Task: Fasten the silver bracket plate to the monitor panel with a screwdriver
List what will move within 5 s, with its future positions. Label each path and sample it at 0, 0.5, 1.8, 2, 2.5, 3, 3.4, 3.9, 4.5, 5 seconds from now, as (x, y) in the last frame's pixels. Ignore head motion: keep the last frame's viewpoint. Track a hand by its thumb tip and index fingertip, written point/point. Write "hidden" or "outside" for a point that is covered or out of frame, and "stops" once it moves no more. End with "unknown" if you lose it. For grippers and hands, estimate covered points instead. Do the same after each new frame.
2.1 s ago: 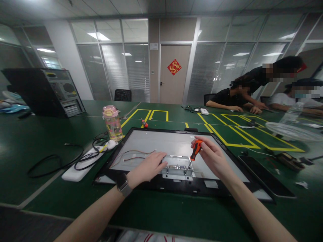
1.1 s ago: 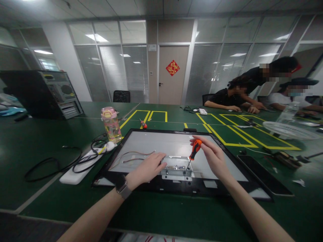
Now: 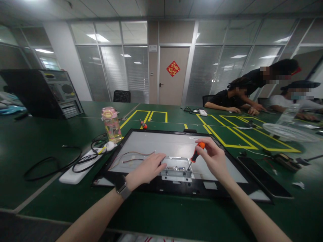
right hand: (197, 147)/(196, 144) (202, 145)/(194, 141) (198, 146)/(194, 142) (201, 145)/(195, 143) (201, 146)/(197, 146) (201, 147)/(197, 146) (201, 148)/(197, 148) (200, 147)/(195, 144) (196, 151)/(194, 148) (199, 147)/(192, 137)

